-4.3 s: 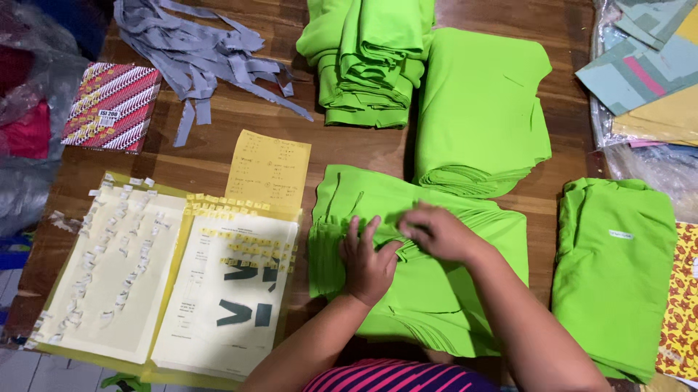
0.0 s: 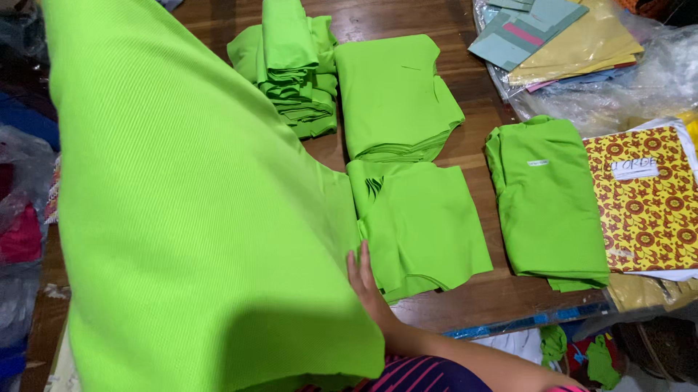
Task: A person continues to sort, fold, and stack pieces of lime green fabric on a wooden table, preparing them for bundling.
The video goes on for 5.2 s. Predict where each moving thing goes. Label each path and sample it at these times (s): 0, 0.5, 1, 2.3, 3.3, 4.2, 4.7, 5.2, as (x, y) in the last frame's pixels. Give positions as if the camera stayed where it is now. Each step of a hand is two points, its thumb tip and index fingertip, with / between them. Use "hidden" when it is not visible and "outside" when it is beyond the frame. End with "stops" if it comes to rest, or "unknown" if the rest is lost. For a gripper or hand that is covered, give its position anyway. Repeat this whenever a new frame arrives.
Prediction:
stack of lime green cut fabric panels: (207, 218) (275, 189) (341, 190) (372, 226) (414, 223) (393, 201) (370, 280) (385, 285)
right hand: (331, 302)/(347, 258) (394, 143)/(354, 138) (407, 175)/(356, 164) (455, 208)/(429, 196) (498, 226)/(487, 217) (495, 206)/(476, 190) (451, 294)/(442, 267) (439, 224)/(445, 219)

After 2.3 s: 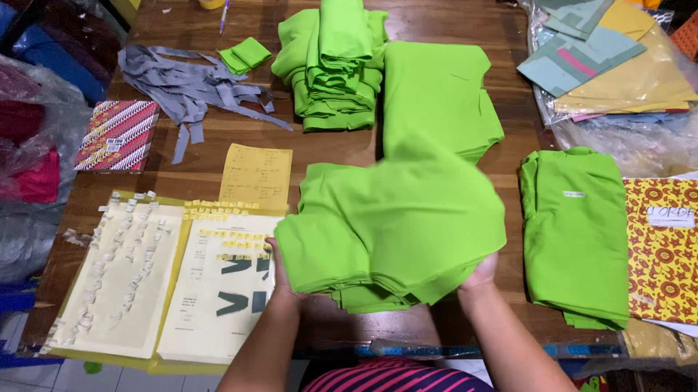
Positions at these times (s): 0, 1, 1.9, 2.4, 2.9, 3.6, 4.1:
stack of lime green cut fabric panels: (398, 226) (435, 231) (425, 206) (386, 280) (397, 287) (406, 295) (380, 283)
folded stack of lime green fabric panels: (327, 191) (327, 191) (327, 191) (327, 191) (327, 191) (418, 177) (432, 99)
left hand: (268, 244)/(312, 230) (379, 240)/(351, 252) (313, 206)/(280, 196) (308, 278)/(303, 250) (324, 310)/(325, 283) (340, 350)/(346, 310) (314, 310)/(329, 279)
right hand: (486, 223)/(461, 207) (519, 249)/(509, 238) (528, 228)/(508, 209) (463, 308)/(457, 280) (461, 236)/(466, 232) (482, 193)/(472, 148) (471, 75)/(454, 43)

